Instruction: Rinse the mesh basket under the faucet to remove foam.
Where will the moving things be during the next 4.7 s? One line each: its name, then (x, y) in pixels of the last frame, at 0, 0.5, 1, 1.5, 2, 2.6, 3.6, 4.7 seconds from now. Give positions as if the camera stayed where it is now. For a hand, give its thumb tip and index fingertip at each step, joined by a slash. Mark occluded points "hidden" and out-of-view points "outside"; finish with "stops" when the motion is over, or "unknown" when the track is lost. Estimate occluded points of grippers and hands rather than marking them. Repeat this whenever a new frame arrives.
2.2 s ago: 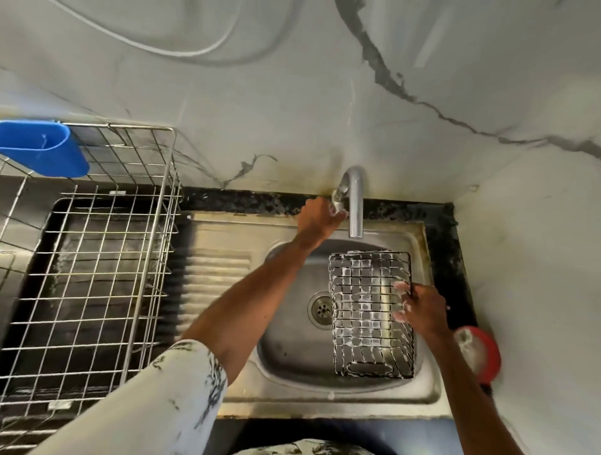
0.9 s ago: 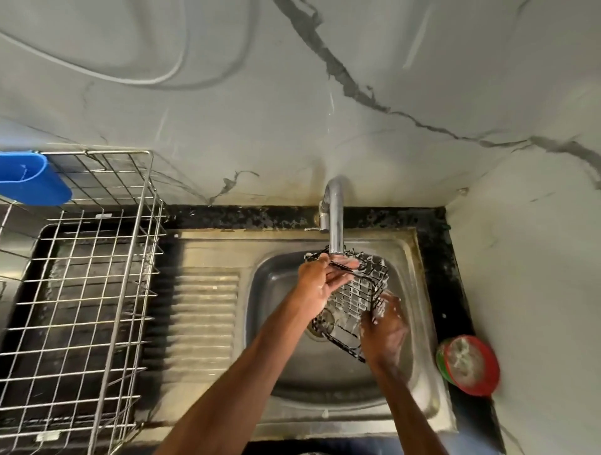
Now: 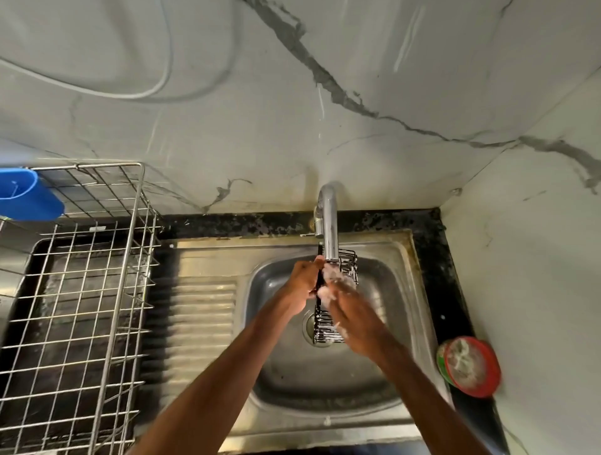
black wire mesh basket: (334, 296) (310, 302) (309, 304) (306, 307) (309, 304) (303, 300) (305, 301) (339, 291)
left hand: (323, 263)/(334, 274) (303, 266)/(315, 276) (299, 264)/(314, 276) (298, 263)/(312, 270) (307, 264)/(319, 277) (290, 259)/(305, 269) (290, 256)/(303, 274) (323, 256)/(316, 244)
right hand: (325, 290)/(316, 280) (305, 277)/(306, 250) (313, 272)/(312, 240) (305, 272)/(305, 257) (307, 274)/(311, 240) (304, 295)/(307, 264) (296, 263)/(296, 238) (335, 268)/(331, 270)

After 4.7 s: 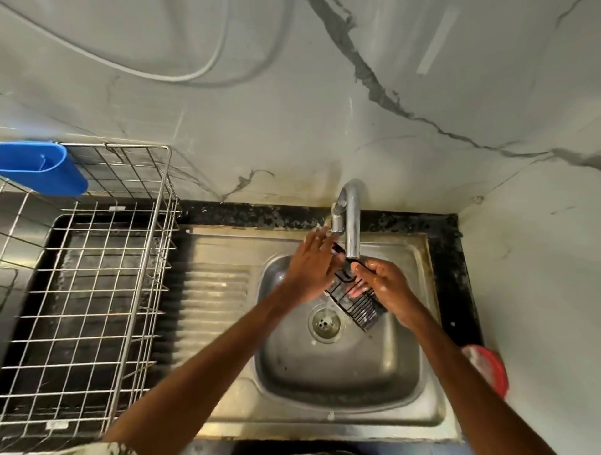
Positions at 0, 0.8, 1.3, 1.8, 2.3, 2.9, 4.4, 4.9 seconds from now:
black wire mesh basket: (355, 289) (350, 312) (349, 283) (358, 289) (345, 309) (342, 319) (324, 287) (325, 290)
left hand: (341, 254)/(334, 241) (335, 244)/(337, 264) (349, 283)/(330, 256) (362, 278)/(357, 277) (350, 264)/(347, 260) (327, 265)/(322, 256) (314, 258)/(322, 278) (299, 263)/(315, 275)
right hand: (353, 266)/(348, 268) (364, 278)/(355, 285) (366, 269)/(355, 270) (371, 270)/(357, 273) (359, 281)/(348, 288) (360, 278)/(350, 291) (318, 303)/(326, 267) (330, 250)/(332, 257)

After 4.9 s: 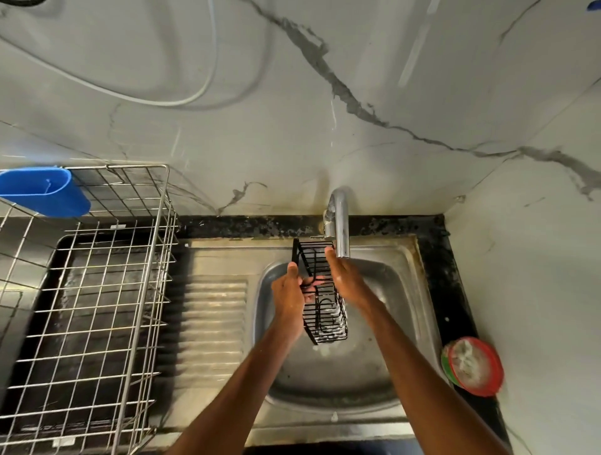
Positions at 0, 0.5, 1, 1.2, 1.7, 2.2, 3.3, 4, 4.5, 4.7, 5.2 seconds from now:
black wire mesh basket: (320, 291) (328, 289) (326, 288) (321, 284) (326, 278) (327, 275) (321, 283) (324, 277) (337, 272) (341, 275) (339, 268)
left hand: (293, 267)/(309, 277) (292, 269)/(307, 282) (282, 269)/(285, 283) (282, 266)/(284, 282) (289, 252)/(294, 266) (307, 248)/(319, 252) (286, 256)/(292, 261) (274, 258)/(275, 272) (290, 251)/(290, 259) (298, 247)/(302, 252) (297, 243)/(299, 250)
right hand: (322, 252)/(326, 260) (313, 268)/(324, 244) (316, 267)/(317, 246) (335, 270)/(346, 255) (331, 270)/(335, 259) (322, 312)/(340, 278) (318, 253)/(310, 257) (322, 259)/(323, 251) (315, 288)/(330, 258) (321, 250)/(321, 246) (323, 281)/(346, 258)

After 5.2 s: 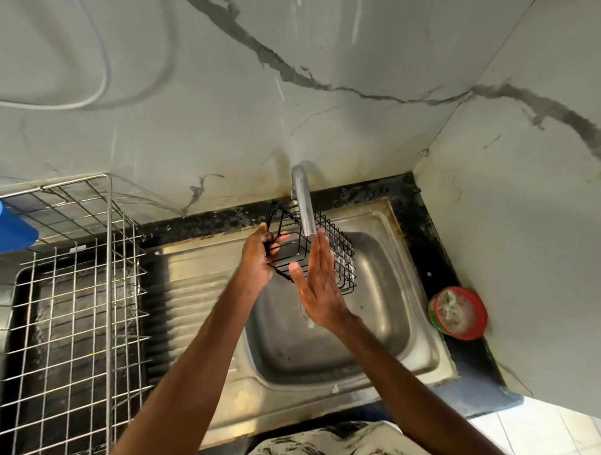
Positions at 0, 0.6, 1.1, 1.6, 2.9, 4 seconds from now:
black wire mesh basket: (312, 247) (310, 244) (301, 250) (294, 250) (291, 251) (320, 246)
left hand: (266, 229)/(268, 236) (263, 241)/(266, 242) (254, 254)/(256, 261) (244, 251)/(249, 265) (234, 248)/(249, 251) (294, 227)/(283, 250)
right hand: (294, 263)/(316, 235) (298, 271)/(315, 240) (287, 279)/(294, 242) (287, 285)/(298, 247) (326, 242)/(324, 245) (307, 236)/(311, 224)

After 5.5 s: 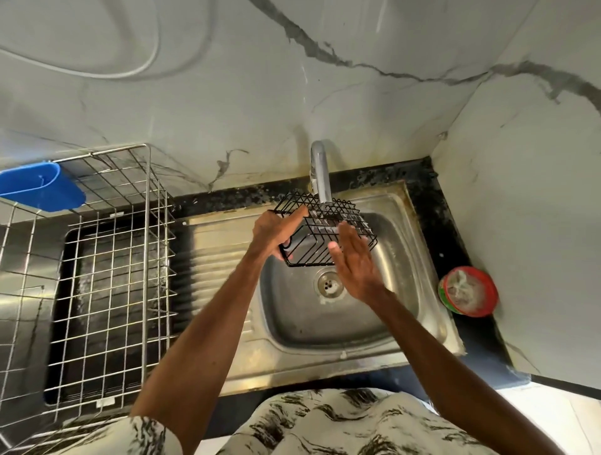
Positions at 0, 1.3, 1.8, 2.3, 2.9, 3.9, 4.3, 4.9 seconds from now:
black wire mesh basket: (324, 231) (315, 231) (320, 227) (323, 227) (326, 226) (324, 221) (316, 223) (309, 225)
left hand: (309, 207)/(292, 234) (307, 209)/(285, 233) (314, 203)/(292, 223) (310, 210)/(289, 227) (311, 211)/(290, 231) (309, 197)/(290, 213) (304, 203)/(284, 223) (297, 201)/(274, 227)
right hand: (329, 252)/(339, 219) (345, 230)/(342, 218) (320, 212)/(316, 205) (339, 210)/(331, 200) (337, 242)/(322, 219) (304, 213)/(307, 200) (305, 227)/(311, 204) (297, 221)/(301, 199)

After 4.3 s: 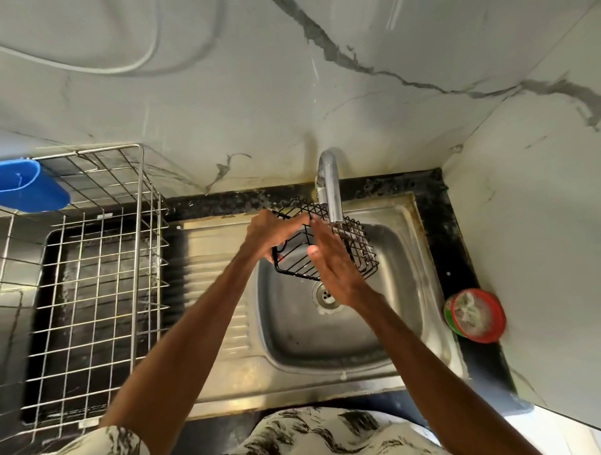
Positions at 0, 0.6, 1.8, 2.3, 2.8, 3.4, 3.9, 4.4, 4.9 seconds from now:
black wire mesh basket: (323, 240) (316, 242) (297, 254) (293, 259) (305, 268) (307, 273) (306, 275) (313, 279) (307, 275)
left hand: (311, 217)/(289, 237) (305, 216)/(277, 241) (281, 234)/(261, 259) (277, 240)/(261, 270) (286, 270)/(286, 284) (284, 283)/(259, 280) (298, 260)/(273, 262) (296, 273)/(285, 245) (291, 264)/(285, 256)
right hand: (313, 246)/(319, 220) (304, 239)/(308, 213) (329, 247)/(337, 228) (334, 245)/(343, 228) (326, 230)/(339, 220) (325, 244)/(338, 235) (329, 243)/(341, 230) (328, 248)/(340, 231) (324, 242)/(330, 226)

